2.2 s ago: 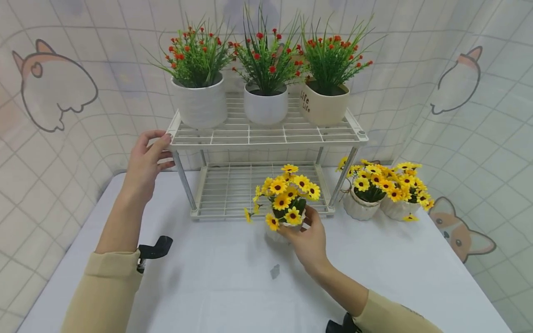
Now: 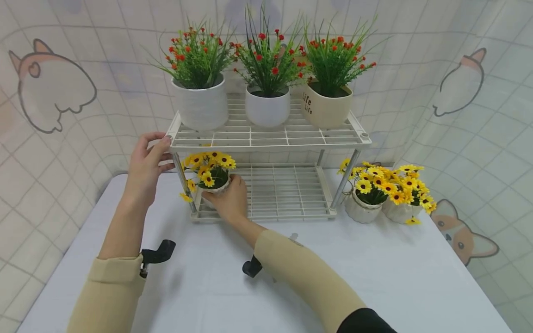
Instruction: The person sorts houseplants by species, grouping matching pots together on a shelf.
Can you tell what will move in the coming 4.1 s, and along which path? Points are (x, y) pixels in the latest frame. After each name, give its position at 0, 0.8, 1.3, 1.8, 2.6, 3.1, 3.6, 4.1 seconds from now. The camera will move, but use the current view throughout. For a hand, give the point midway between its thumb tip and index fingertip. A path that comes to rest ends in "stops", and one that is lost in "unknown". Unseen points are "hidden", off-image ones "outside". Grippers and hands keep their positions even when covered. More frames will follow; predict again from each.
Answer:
right hand: (218, 183) (220, 187) (225, 194) (237, 217) (301, 223) (339, 212) (365, 209) (365, 200)

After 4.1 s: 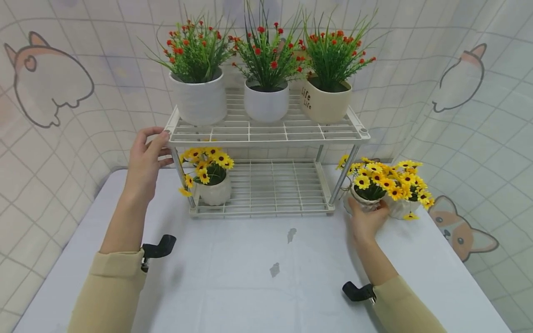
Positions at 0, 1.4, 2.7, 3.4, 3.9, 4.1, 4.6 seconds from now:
pot of yellow sunflowers: (368, 189) (370, 189) (344, 211) (295, 199) (278, 184) (274, 181) (267, 176)
right hand: (363, 196) (364, 195) (336, 215) (292, 204) (275, 189) (271, 186) (266, 181)

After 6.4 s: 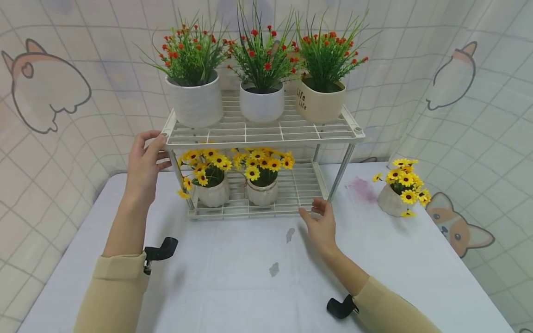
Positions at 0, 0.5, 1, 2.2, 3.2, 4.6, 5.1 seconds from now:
pot of yellow sunflowers: (401, 189) (401, 189) (401, 189) (401, 188) (401, 188) (376, 203) (350, 209)
right hand: (306, 202) (348, 204) (389, 206) (397, 196) (397, 197) (373, 206) (347, 214)

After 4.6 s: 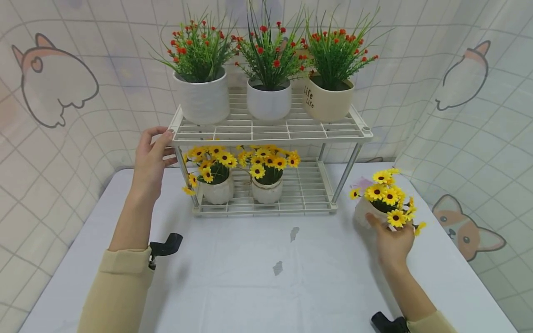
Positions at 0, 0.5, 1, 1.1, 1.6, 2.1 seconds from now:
pot of yellow sunflowers: (382, 203) (356, 209) (330, 204) (326, 201) (315, 186) (312, 177)
right hand: (379, 206) (352, 214) (326, 207) (323, 205) (312, 190) (314, 184)

